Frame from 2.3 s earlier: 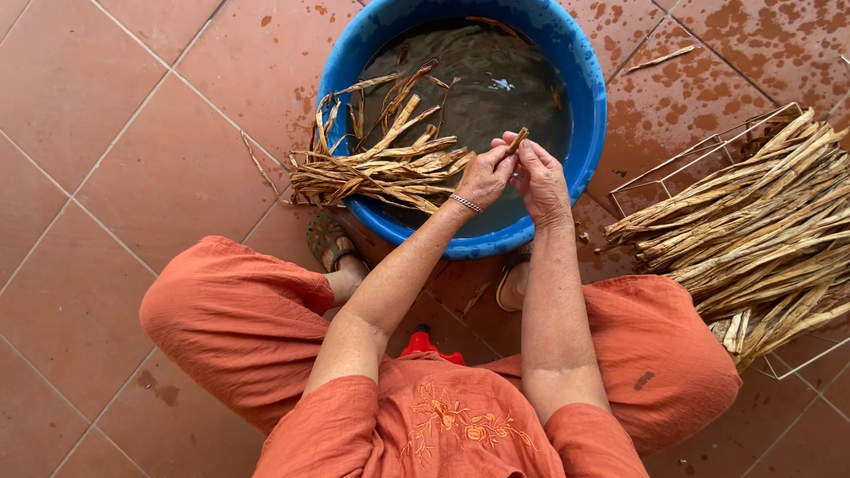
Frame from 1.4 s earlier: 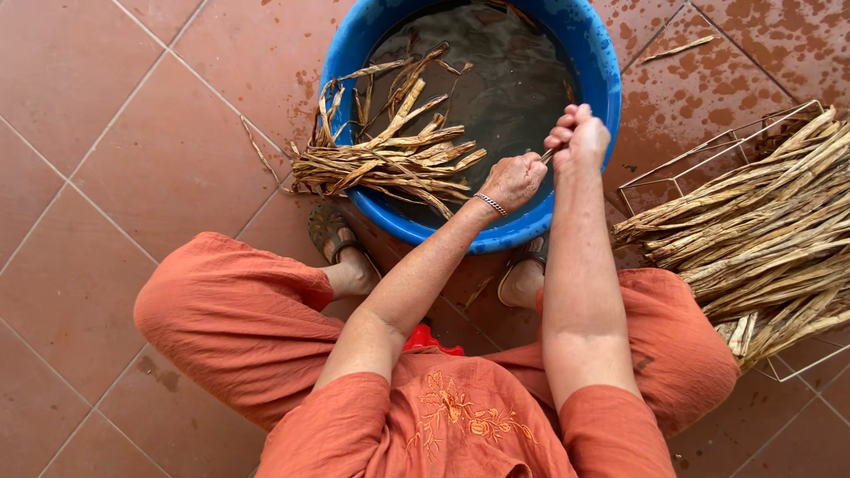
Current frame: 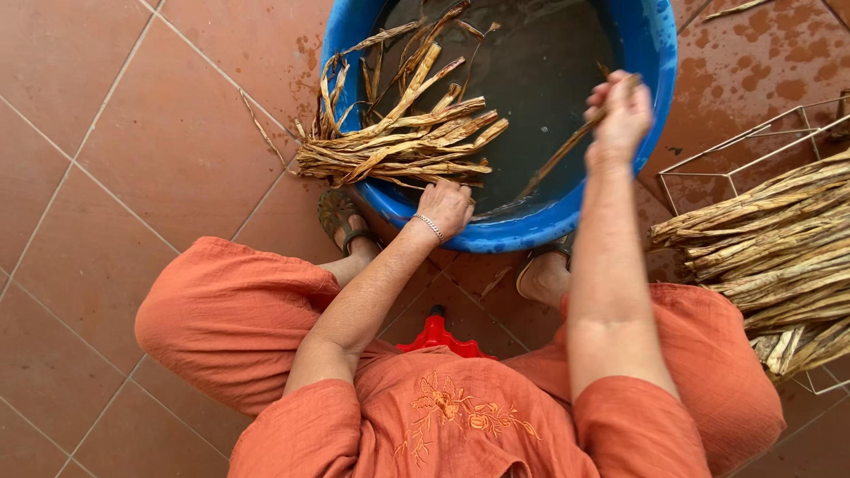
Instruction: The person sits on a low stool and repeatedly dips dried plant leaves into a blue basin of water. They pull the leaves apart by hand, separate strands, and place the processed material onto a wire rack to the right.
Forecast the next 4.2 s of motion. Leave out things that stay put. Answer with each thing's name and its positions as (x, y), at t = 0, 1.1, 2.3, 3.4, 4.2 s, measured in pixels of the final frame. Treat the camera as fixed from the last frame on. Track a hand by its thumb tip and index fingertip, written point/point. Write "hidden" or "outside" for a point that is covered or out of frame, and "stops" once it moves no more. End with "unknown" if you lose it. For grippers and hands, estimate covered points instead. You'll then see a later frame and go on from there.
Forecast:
bunch of wet dried leaf strands: (568, 146) (609, 83) (644, 145) (655, 133) (551, 124)
left hand: (468, 210)/(459, 200) (587, 100)/(581, 106) (586, 181)/(577, 183) (462, 210)/(464, 207) (505, 126)/(503, 128)
right hand: (621, 79)/(612, 79) (606, 76)/(584, 72) (740, 98)/(741, 91) outside (535, 121)/(537, 122)

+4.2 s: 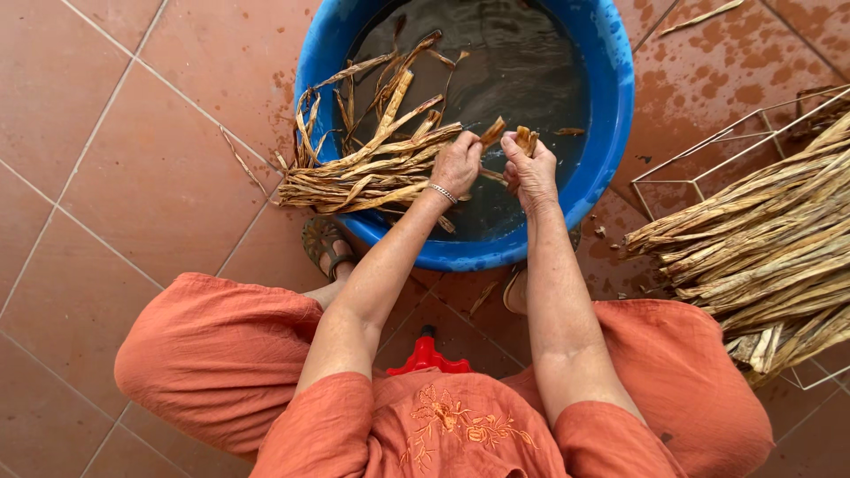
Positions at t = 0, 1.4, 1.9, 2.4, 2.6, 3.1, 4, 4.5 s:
bunch of wet dried leaf strands: (523, 141) (608, 135) (658, 112) (635, 99) (572, 155) (517, 170) (560, 145) (592, 145)
left hand: (480, 145)/(478, 147) (499, 213)/(491, 215) (451, 219)/(448, 219) (439, 196)/(440, 192) (459, 162)/(460, 156) (494, 157)/(487, 155) (536, 164)/(528, 166) (493, 213)/(488, 214)
right hand: (507, 139)/(510, 139) (744, 86)/(736, 83) unknown

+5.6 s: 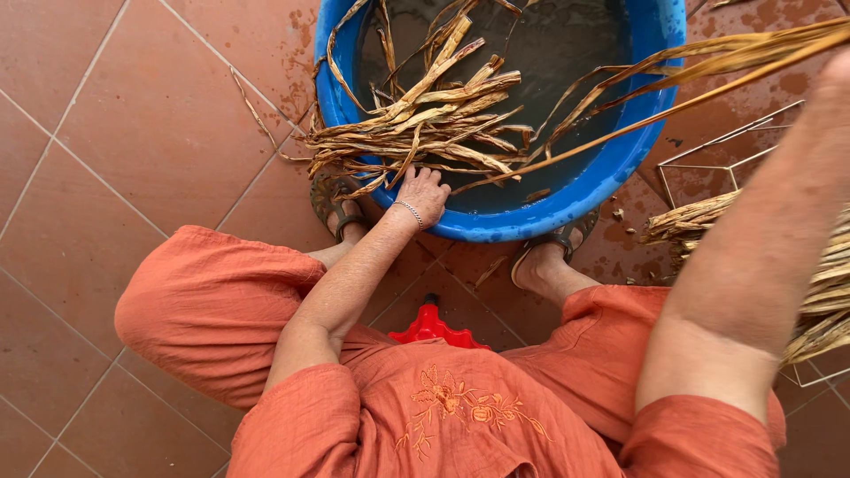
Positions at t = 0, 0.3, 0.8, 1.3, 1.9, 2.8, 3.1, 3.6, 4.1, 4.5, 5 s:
bunch of wet dried leaf strands: (677, 73) (595, 117) (542, 144) (564, 99) (613, 106) (711, 84) (629, 112) (554, 106) (533, 130) (538, 124) (570, 87)
left hand: (441, 198)/(448, 191) (469, 144)/(471, 139) (494, 139)/(491, 137) (540, 98)/(540, 102) (543, 147)/(537, 153) (443, 187)/(455, 173) (474, 179)/(472, 169) (453, 124)/(464, 112) (483, 153)/(481, 130) (518, 86)/(520, 82) (536, 93)/(534, 102)

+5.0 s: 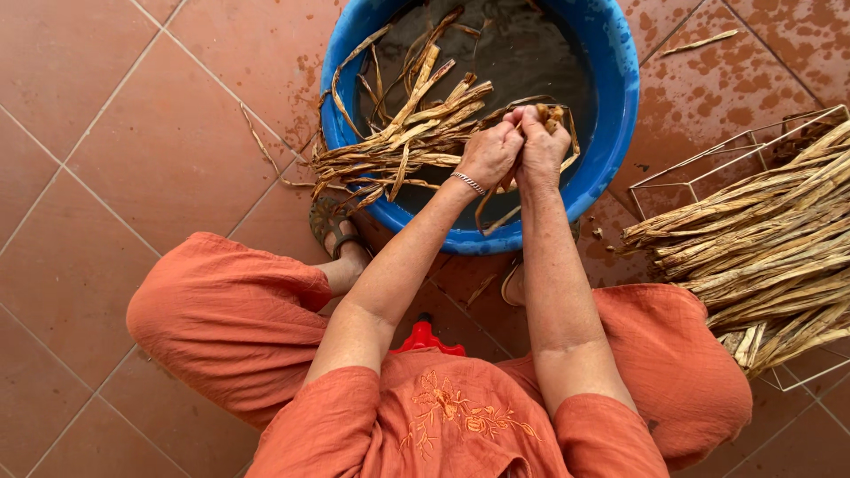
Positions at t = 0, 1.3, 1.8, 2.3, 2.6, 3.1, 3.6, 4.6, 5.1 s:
bunch of wet dried leaf strands: (545, 126) (587, 157) (558, 187) (548, 166) (545, 157) (572, 132) (569, 155) (634, 143) (656, 136)
left hand: (515, 131)/(514, 140) (451, 203)/(453, 199) (469, 170)/(472, 164) (508, 139)/(511, 142) (524, 149)/(529, 148) (552, 136)/(546, 137) (547, 176)/(537, 181) (515, 213)/(507, 217) (443, 217)/(441, 219)
right hand: (530, 104)/(523, 109) (643, 99)/(628, 102) (563, 139)/(566, 137) (565, 115)/(554, 117) (552, 119)/(543, 115) (560, 113)/(546, 117) (602, 118)/(591, 124) (770, 102)/(769, 95) unknown

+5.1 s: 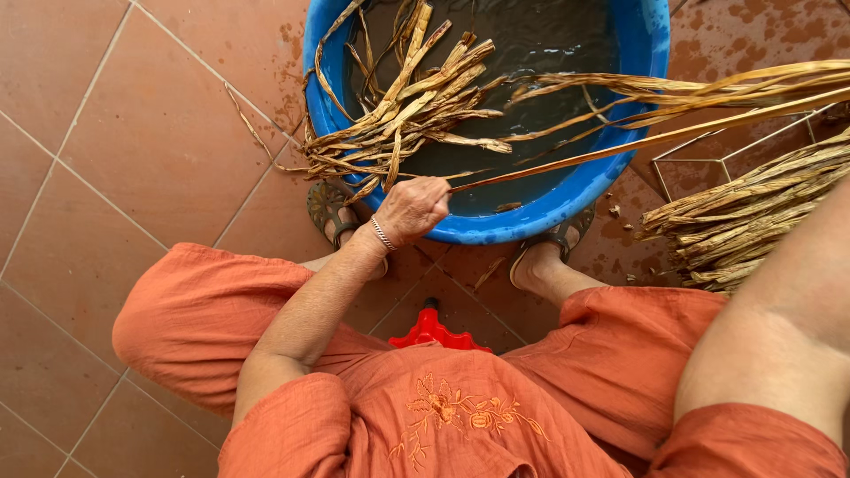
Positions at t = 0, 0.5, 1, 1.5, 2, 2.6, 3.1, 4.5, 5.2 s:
bunch of wet dried leaf strands: (691, 96) (678, 96) (559, 140) (557, 102) (620, 114) (640, 116) (691, 108) (565, 129) (604, 117)
left hand: (445, 196)/(443, 198) (456, 178)/(456, 167) (487, 129)/(492, 138) (548, 82)/(550, 85) (568, 154)/(557, 158) (473, 189)/(469, 190) (452, 182)/(459, 173) (558, 107)/(557, 110) (582, 133)/(567, 138)

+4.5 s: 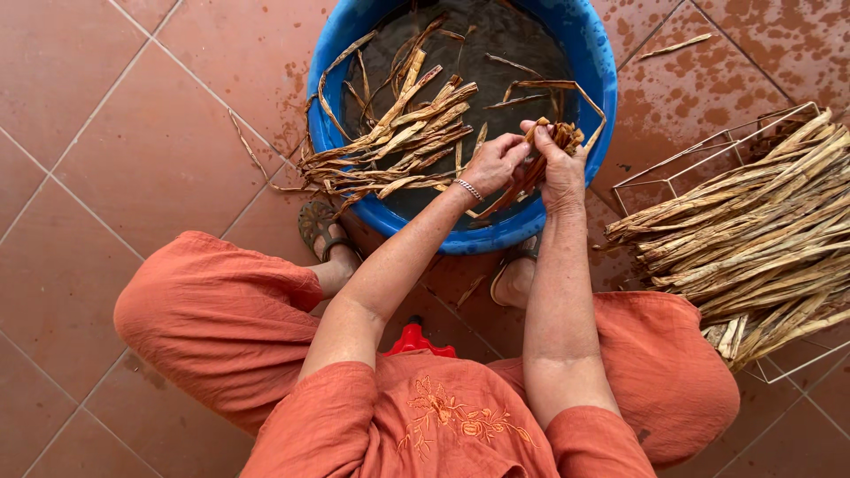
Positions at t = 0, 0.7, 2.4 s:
bunch of wet dried leaf strands: (534, 166) (566, 158) (660, 107)
left hand: (527, 148)/(527, 152) (548, 169)/(536, 174) (437, 208)/(437, 210)
right hand: (539, 127)/(530, 124) (600, 121)/(588, 128) (769, 47)/(777, 52)

